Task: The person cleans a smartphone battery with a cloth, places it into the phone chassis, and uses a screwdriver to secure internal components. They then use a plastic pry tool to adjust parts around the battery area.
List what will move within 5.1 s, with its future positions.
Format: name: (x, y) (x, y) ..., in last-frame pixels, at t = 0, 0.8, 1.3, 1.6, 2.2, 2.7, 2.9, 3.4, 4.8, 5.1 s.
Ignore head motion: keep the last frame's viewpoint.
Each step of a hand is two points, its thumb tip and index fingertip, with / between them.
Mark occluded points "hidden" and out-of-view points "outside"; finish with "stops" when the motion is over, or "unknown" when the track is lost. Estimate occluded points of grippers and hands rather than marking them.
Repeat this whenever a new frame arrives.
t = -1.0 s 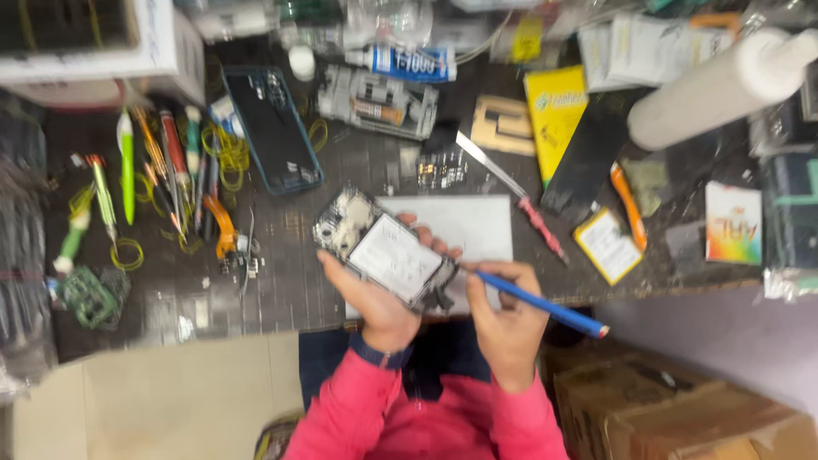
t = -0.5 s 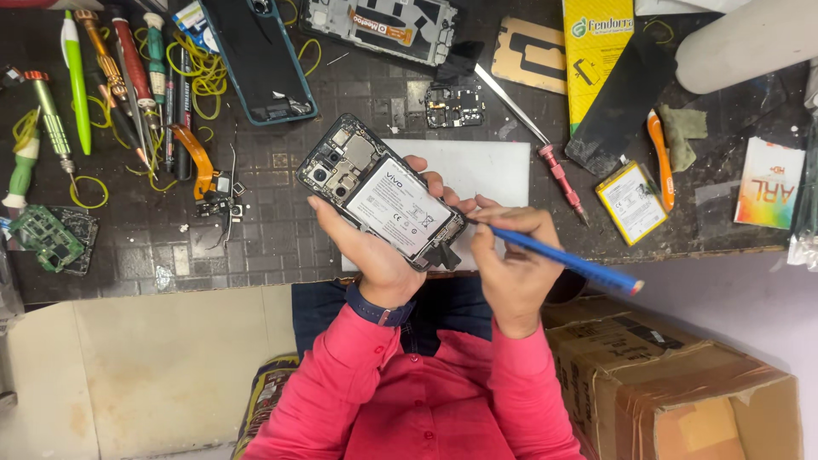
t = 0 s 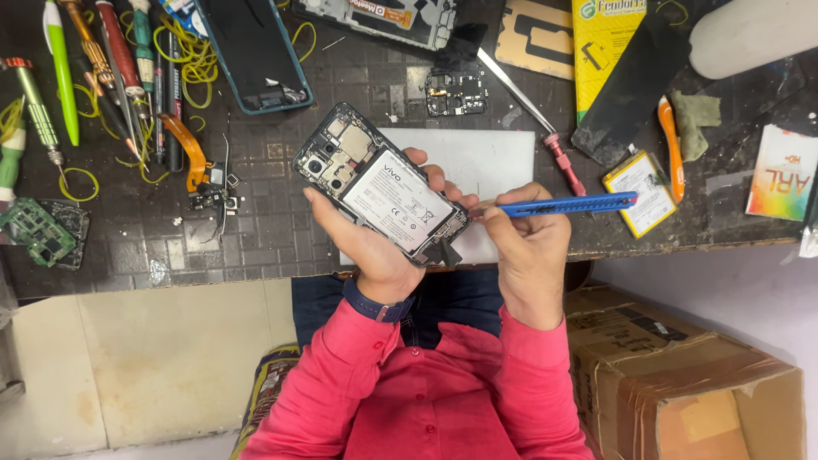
blue utility knife: (557, 206) (567, 221) (554, 192) (547, 191) (550, 201) (544, 193) (547, 206) (538, 212) (533, 219) (545, 234)
right hand: (490, 211)/(502, 204) (482, 214)/(495, 211) (483, 212)/(490, 205) (484, 214)/(489, 206) (484, 214)/(490, 205) (478, 211)/(481, 203) (476, 219)/(482, 213) (475, 224)/(476, 218) (486, 217)/(482, 217) (484, 226)/(484, 223)

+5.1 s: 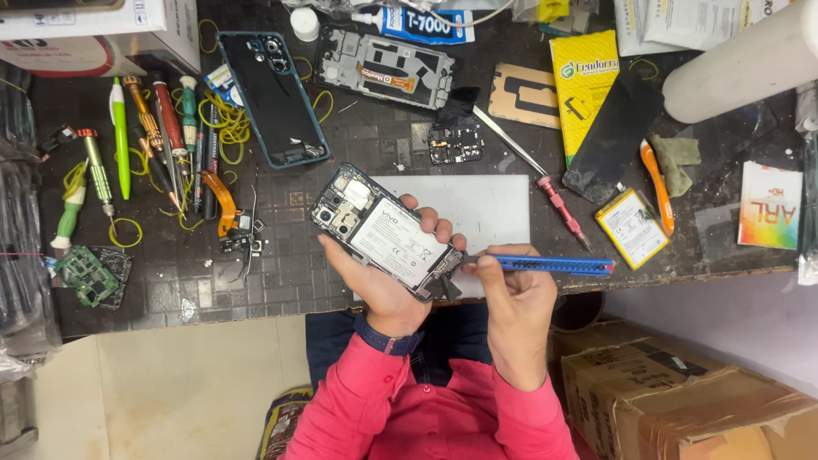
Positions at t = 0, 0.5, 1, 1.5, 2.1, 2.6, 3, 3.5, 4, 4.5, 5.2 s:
blue utility knife: (543, 264) (527, 249) (532, 263) (521, 250) (553, 281) (517, 333) (516, 320) (514, 330) (494, 344) (457, 362) (531, 297)
left hand: (316, 231)/(407, 207) (316, 233)/(408, 209) (313, 237)/(404, 206) (312, 240)/(402, 207) (312, 241)/(400, 204) (311, 247)/(402, 208) (311, 248)/(404, 206) (312, 248)/(404, 209) (312, 250)/(403, 210) (312, 250)/(403, 212) (316, 243)/(405, 210)
right hand: (486, 258)/(486, 255) (488, 251)/(482, 249) (477, 261)/(478, 256) (478, 255)/(474, 256) (503, 270)/(511, 265) (447, 303)/(464, 298) (445, 298)/(462, 291) (441, 298)/(459, 295) (431, 289)/(444, 291) (424, 298)/(423, 302) (454, 290)/(472, 280)

